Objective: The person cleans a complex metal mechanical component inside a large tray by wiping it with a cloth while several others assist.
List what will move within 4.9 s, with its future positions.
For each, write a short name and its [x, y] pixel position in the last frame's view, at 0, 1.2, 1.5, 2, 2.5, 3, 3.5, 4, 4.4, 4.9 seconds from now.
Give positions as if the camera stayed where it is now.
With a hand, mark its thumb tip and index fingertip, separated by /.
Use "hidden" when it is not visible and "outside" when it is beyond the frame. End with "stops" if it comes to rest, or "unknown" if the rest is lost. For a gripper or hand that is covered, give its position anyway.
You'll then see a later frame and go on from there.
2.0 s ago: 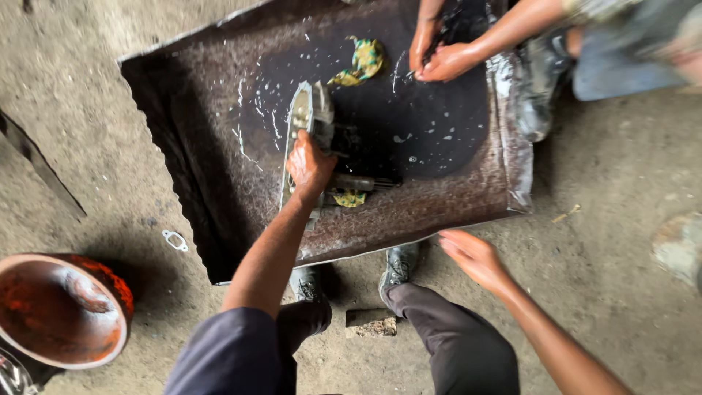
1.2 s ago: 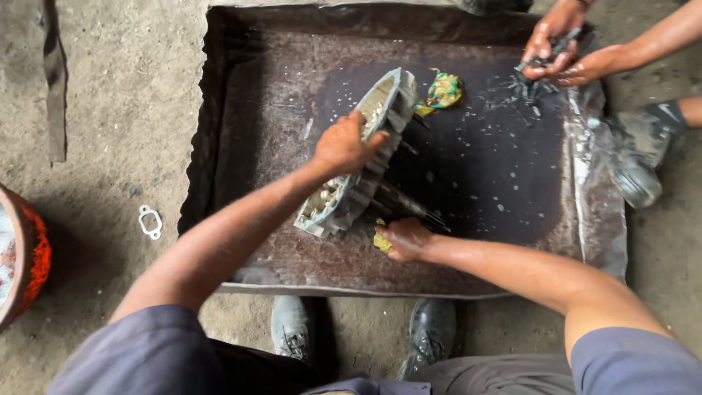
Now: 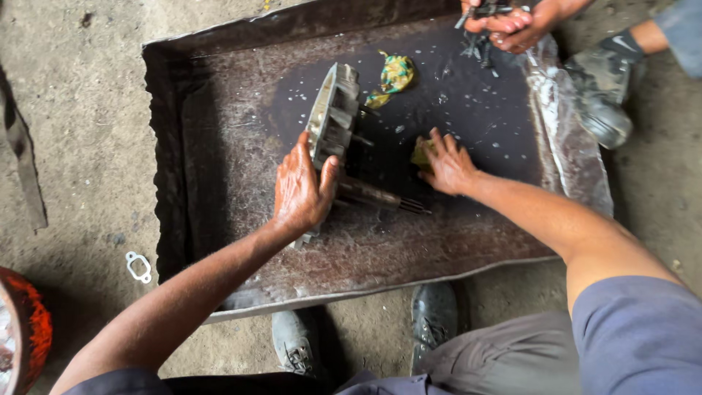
gray metal gearbox cover with splined shaft: [329, 151] [327, 141] [318, 148] [320, 158] [328, 161] [324, 167] [327, 167] [327, 157] [334, 149] [343, 168]
yellow-green patterned cloth: [422, 154] [418, 121] [315, 139] [348, 70] [337, 101] [342, 111] [354, 126] [327, 183] [358, 161] [416, 173]
left hand: [335, 160]/[302, 132] [318, 136]/[320, 121] [290, 125]/[326, 120] [308, 142]/[322, 127] [319, 144]/[325, 130] [310, 146]/[324, 130] [286, 134]/[326, 133] [293, 129]/[329, 131] [315, 149]/[325, 153] [363, 178]/[333, 131]
right hand: [424, 176]/[419, 145] [413, 111]/[412, 114] [321, 179]/[322, 155] [343, 67]/[346, 55] [343, 109]/[344, 92] [357, 124]/[341, 107] [347, 129]/[336, 119] [343, 198]/[321, 186] [377, 178]/[357, 163] [419, 185]/[416, 162]

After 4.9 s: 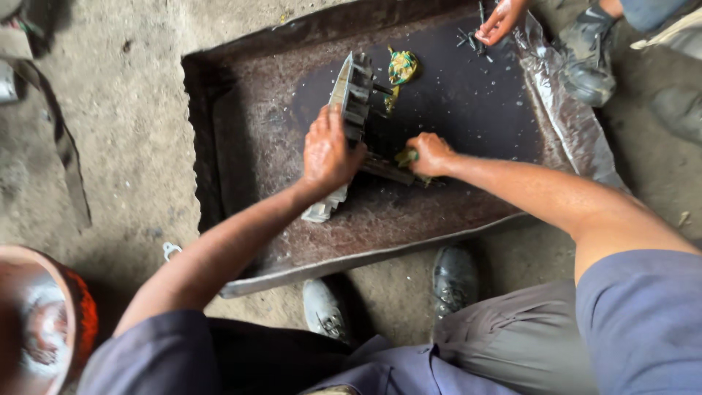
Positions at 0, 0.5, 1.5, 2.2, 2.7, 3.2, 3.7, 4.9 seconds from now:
gray metal gearbox cover with splined shaft: [346, 137] [347, 113] [347, 134] [378, 136] [365, 150] [369, 149] [364, 150] [366, 113]
yellow-green patterned cloth: [408, 159] hidden hidden hidden hidden hidden [330, 45] [426, 156]
left hand: [363, 146]/[337, 104] [377, 156]/[377, 143] [360, 154]/[360, 139] [364, 147]/[357, 127] [340, 152]/[334, 143] [340, 155]/[332, 140] [348, 139]/[329, 119] [380, 95]/[369, 80]
right hand: [411, 168]/[408, 149] [394, 182]/[395, 144] [429, 152]/[415, 139] [435, 140]/[430, 127] [375, 132]/[369, 120] [348, 130]/[352, 120] [327, 49]/[333, 44] [430, 158]/[425, 150]

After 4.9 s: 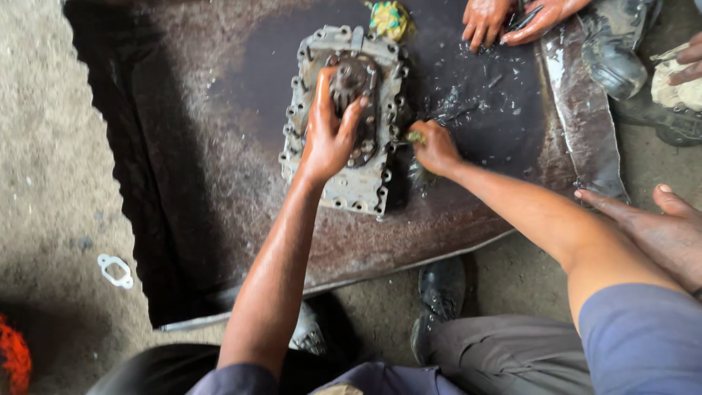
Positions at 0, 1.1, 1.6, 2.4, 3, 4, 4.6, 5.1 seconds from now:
gray metal gearbox cover with splined shaft: [346, 123] [345, 128] [356, 136] [355, 129] [348, 125] [349, 124] [352, 127] [356, 144]
yellow-green patterned cloth: [416, 137] [361, 166] [447, 137] [436, 129] outside [444, 117] [429, 125] [348, 45]
left hand: [365, 99]/[348, 73] [345, 165]/[348, 171] [343, 152]/[332, 140] [350, 179]/[327, 142] [354, 172]/[322, 135] [354, 168]/[322, 135] [347, 152]/[333, 135] [288, 108]/[280, 98]
right hand: [421, 139]/[415, 129] [355, 180]/[353, 173] [437, 157]/[440, 134] [435, 115]/[430, 112] outside [441, 149]/[439, 120] [429, 107]/[427, 112] [310, 52]/[336, 31]

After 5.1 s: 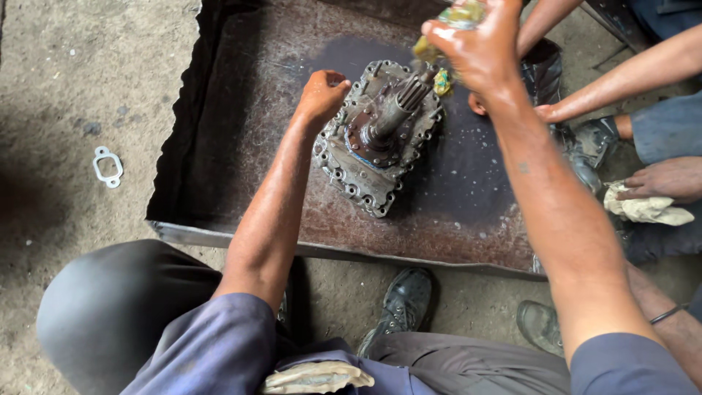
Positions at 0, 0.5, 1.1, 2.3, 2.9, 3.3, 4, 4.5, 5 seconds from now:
gray metal gearbox cover with splined shaft: [376, 137] [376, 137] [382, 130] [384, 128] [380, 120] [383, 117] [390, 124] [401, 126] [411, 117]
yellow-green patterned cloth: [450, 27] [382, 41] [444, 23] [446, 65] [427, 59] [431, 53] [453, 68] [458, 145] [438, 162]
left hand: [348, 82]/[340, 78] [358, 90]/[353, 92] [401, 99]/[393, 74] [425, 91]/[417, 64] [420, 81]/[416, 62] [418, 81]/[417, 59] [429, 91]/[421, 66] [425, 93]/[424, 62] [424, 100]/[425, 74]
right hand: [427, 21]/[446, 17] [372, 52]/[382, 49] [443, 13]/[449, 15] [475, 44]/[447, 41] [417, 58]/[426, 37] [417, 61]/[430, 32] [452, 70]/[453, 52] [456, 139]/[464, 132] [432, 176]/[436, 155]

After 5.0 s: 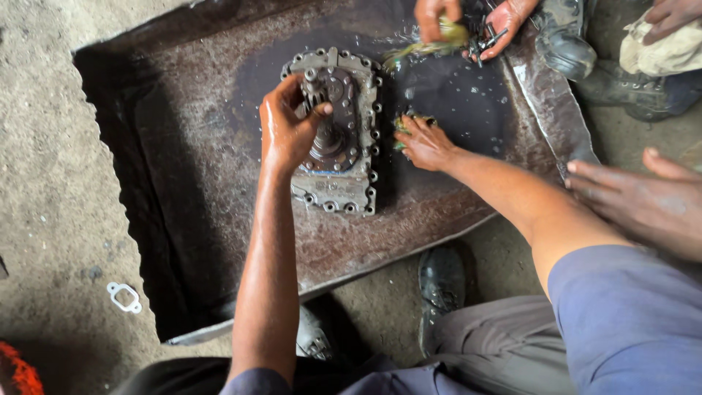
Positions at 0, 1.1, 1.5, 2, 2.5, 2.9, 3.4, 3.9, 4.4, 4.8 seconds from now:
gray metal gearbox cover with splined shaft: [329, 132] [306, 150] [306, 152] [309, 153] [305, 154] stops
yellow-green patterned cloth: [406, 129] [394, 64] [294, 90] [295, 62] [317, 42] [356, 57] [322, 74] [326, 71] [357, 73] [337, 95]
left hand: [333, 107]/[319, 79] [339, 96]/[317, 67] [323, 90]/[310, 75] [329, 93]/[315, 81] [332, 96]/[308, 70] [329, 97]/[307, 73] [329, 99]/[307, 75] stops
right hand: [407, 147]/[401, 122] [380, 47]/[387, 46] [302, 92]/[275, 67] [296, 52]/[308, 46] [301, 43]/[319, 41] [344, 34]/[340, 36] [308, 79]/[298, 61] [310, 81]/[304, 71] [344, 60]/[346, 46] [323, 97]/[321, 80]

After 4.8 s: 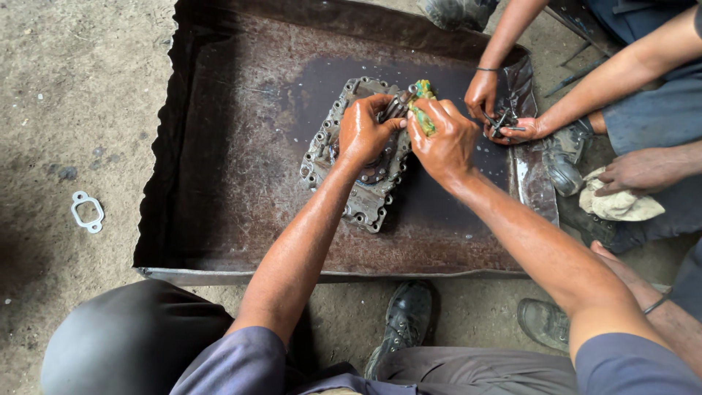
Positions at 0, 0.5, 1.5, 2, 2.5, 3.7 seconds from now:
yellow-green patterned cloth: [422, 117] [403, 109] [431, 103] [413, 124] [393, 114] [397, 116]
left hand: [406, 123]/[395, 101] [401, 115]/[394, 102] [408, 125]/[388, 104] [402, 124]/[379, 107] [391, 121]/[388, 102] [389, 119]/[381, 107]
right hand: [410, 114]/[417, 102] [393, 104]/[398, 98] [419, 102]/[421, 88] [403, 124]/[403, 108] [389, 115]/[388, 100] [388, 109]/[398, 108]

